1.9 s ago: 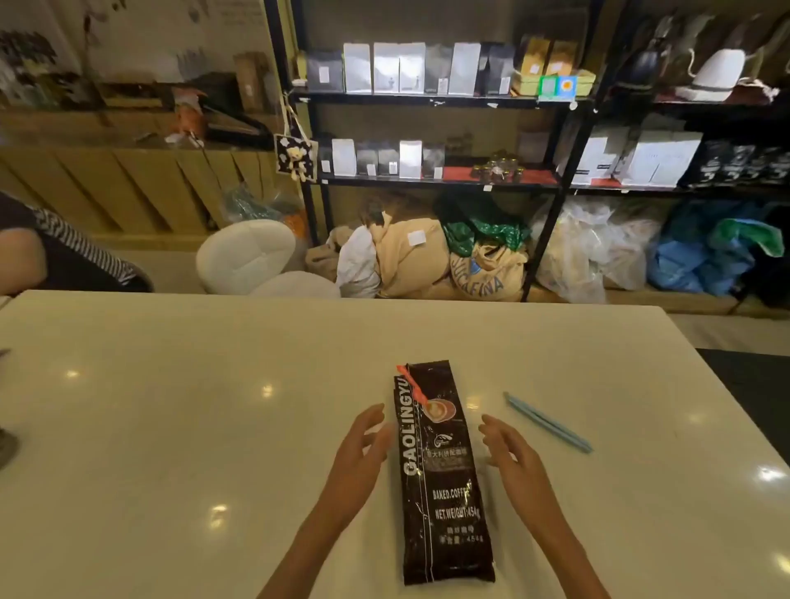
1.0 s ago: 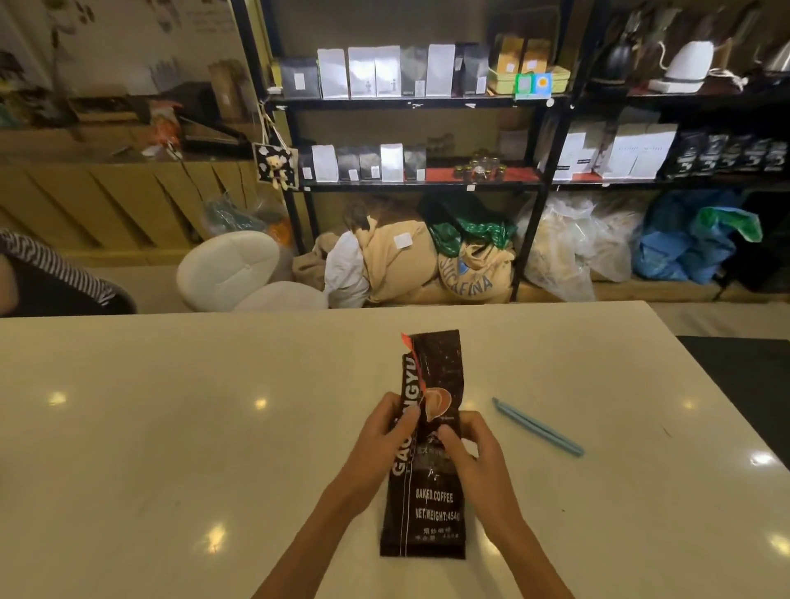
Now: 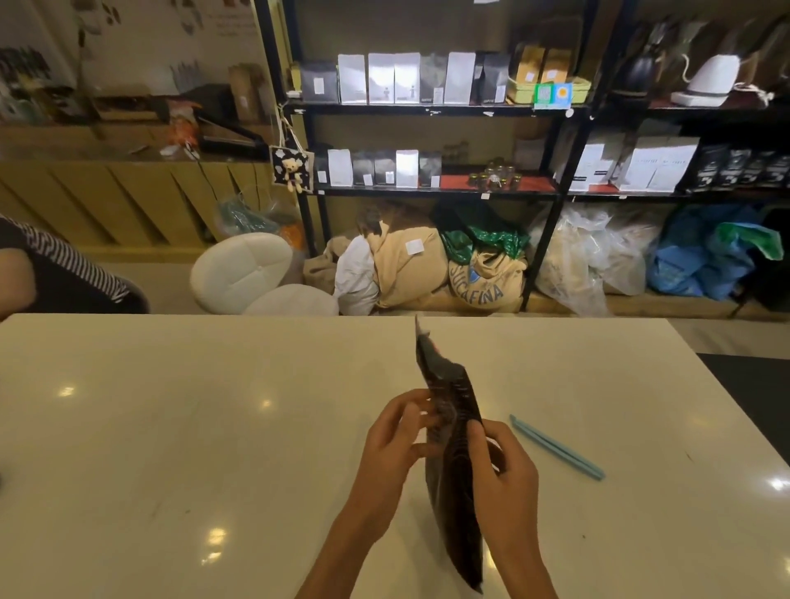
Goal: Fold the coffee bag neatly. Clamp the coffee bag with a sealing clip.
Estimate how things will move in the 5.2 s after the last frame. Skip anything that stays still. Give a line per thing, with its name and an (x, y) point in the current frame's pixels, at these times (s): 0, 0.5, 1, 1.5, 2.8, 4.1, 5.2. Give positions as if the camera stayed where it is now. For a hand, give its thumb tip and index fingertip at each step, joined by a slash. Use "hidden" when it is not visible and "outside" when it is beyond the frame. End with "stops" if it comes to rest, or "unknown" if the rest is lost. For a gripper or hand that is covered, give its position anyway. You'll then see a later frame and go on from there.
dark brown coffee bag: (453, 455) (468, 421) (442, 421) (440, 426) (414, 470) (416, 418) (410, 475)
light blue sealing clip: (558, 448) (558, 448) (558, 448) (558, 448) (558, 448) (558, 448) (509, 420)
left hand: (427, 405)/(439, 396) (451, 417)/(470, 392) (394, 383)/(399, 371) (404, 410)/(404, 421) (394, 421)/(402, 419) (373, 365)/(398, 383) (374, 424)/(379, 406)
right hand: (469, 428)/(458, 425) (452, 438)/(468, 454) (471, 420)/(470, 414) (479, 423)/(474, 431) (429, 420)/(428, 418) (447, 372)/(438, 388) (515, 431)/(505, 423)

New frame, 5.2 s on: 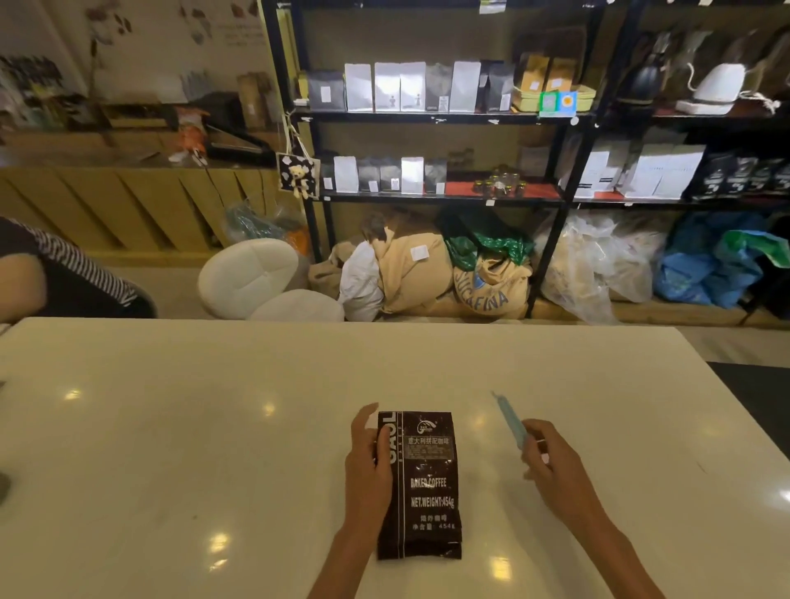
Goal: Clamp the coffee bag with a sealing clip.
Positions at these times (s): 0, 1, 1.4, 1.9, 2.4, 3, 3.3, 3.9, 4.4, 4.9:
dark brown coffee bag: (420, 483) (423, 484) (427, 487) (417, 482) (424, 475) (437, 482) stops
light blue sealing clip: (518, 429) (437, 455) (444, 460) (441, 456) (513, 425) (437, 436) stops
left hand: (382, 430)/(388, 413) (393, 436)/(398, 453) (401, 434)/(403, 456) (387, 433)/(394, 454) (406, 449)/(402, 414) (420, 454)/(386, 412) (419, 454)/(366, 401) (402, 430)/(405, 421) (400, 432)/(400, 425) (401, 430)/(400, 429)
right hand: (525, 440)/(515, 431) (435, 464)/(431, 445) (447, 459)/(440, 441) (470, 472)/(466, 467) (558, 451)/(550, 437) (475, 442)/(490, 429) (470, 438)/(490, 416) (471, 435)/(489, 413) (468, 432)/(481, 416) (469, 436)/(482, 422)

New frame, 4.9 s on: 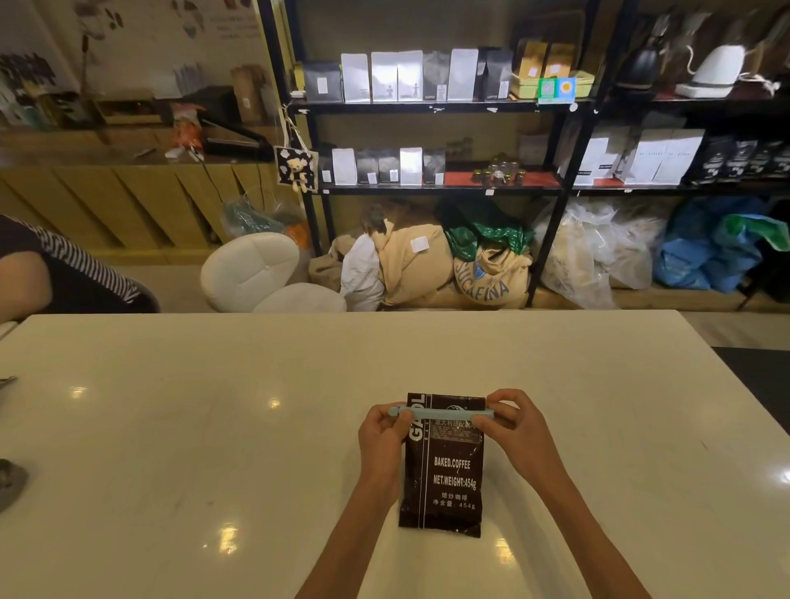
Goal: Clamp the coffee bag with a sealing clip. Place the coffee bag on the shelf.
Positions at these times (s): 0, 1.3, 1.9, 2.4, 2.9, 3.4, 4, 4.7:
dark brown coffee bag: (443, 463) (517, 400) outside outside outside outside (676, 137) (505, 131)
light blue sealing clip: (442, 414) (500, 344) outside outside outside outside (667, 117) (499, 118)
left hand: (409, 414)/(408, 413) (493, 384)/(488, 385) outside outside outside outside (677, 145)/(669, 138) (502, 137)/(495, 133)
right hand: (476, 418)/(488, 405) (565, 369)/(536, 389) outside outside outside outside (690, 145)/(677, 139) (514, 130)/(510, 130)

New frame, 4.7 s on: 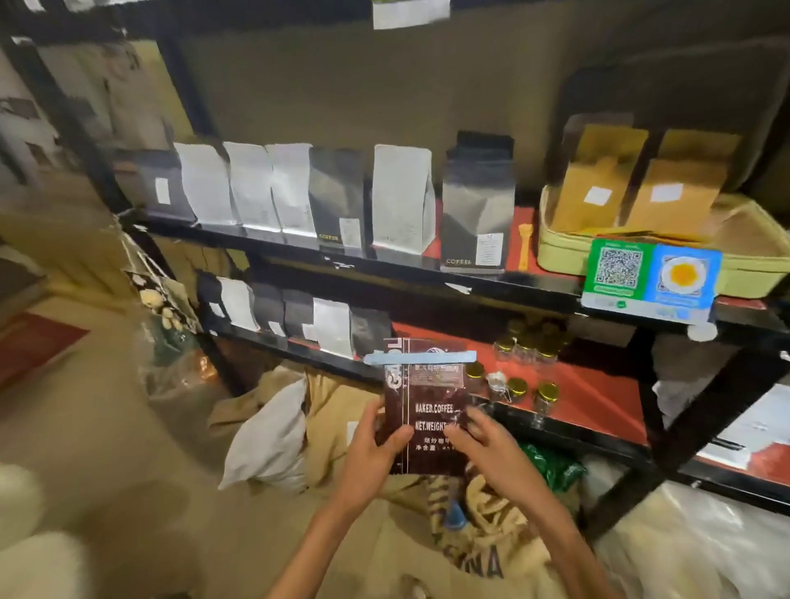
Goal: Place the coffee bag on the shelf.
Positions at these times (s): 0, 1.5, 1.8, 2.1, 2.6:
dark brown coffee bag: (427, 406) (420, 348) stops
light blue sealing clip: (421, 358) (424, 329) stops
left hand: (412, 428)/(401, 401) (382, 314)/(390, 313) (382, 312)/(389, 314) (382, 311)/(390, 313) (383, 320)/(392, 306)
right hand: (444, 423)/(450, 400) (420, 357)/(429, 344) (424, 357)/(431, 342) (424, 359)/(429, 345) (415, 360)/(433, 344)

